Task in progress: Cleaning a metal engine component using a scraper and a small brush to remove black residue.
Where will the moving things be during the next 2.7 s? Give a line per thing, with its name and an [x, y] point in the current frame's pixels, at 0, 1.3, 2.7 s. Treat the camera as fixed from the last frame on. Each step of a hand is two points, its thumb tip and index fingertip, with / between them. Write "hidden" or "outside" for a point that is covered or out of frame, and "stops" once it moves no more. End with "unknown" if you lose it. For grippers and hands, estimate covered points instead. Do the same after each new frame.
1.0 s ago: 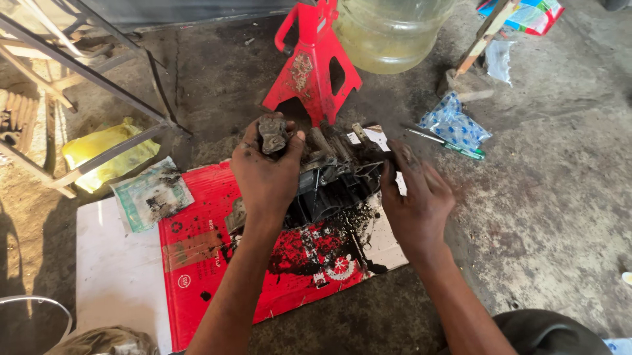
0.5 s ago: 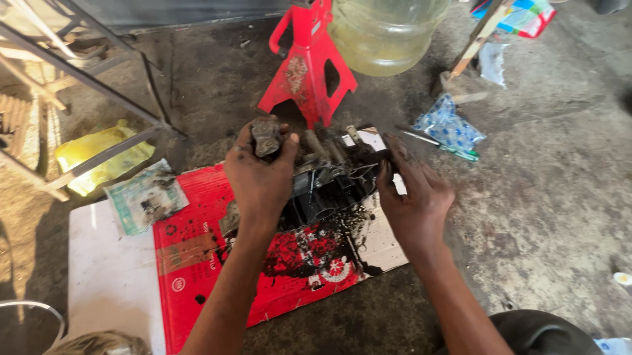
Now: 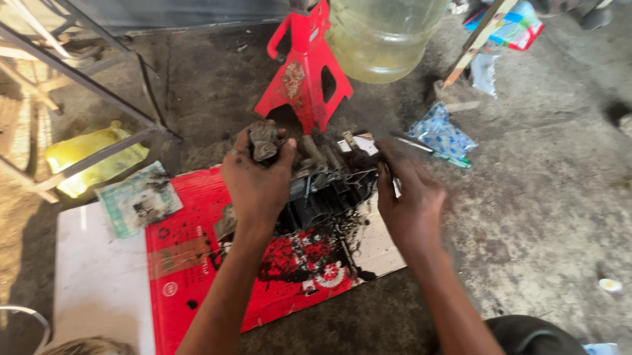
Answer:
dark flat metal scraper: [385, 163] [412, 151] [417, 158]
right hand: [381, 163]/[377, 143] [411, 151]/[425, 137] [416, 144]/[427, 148]

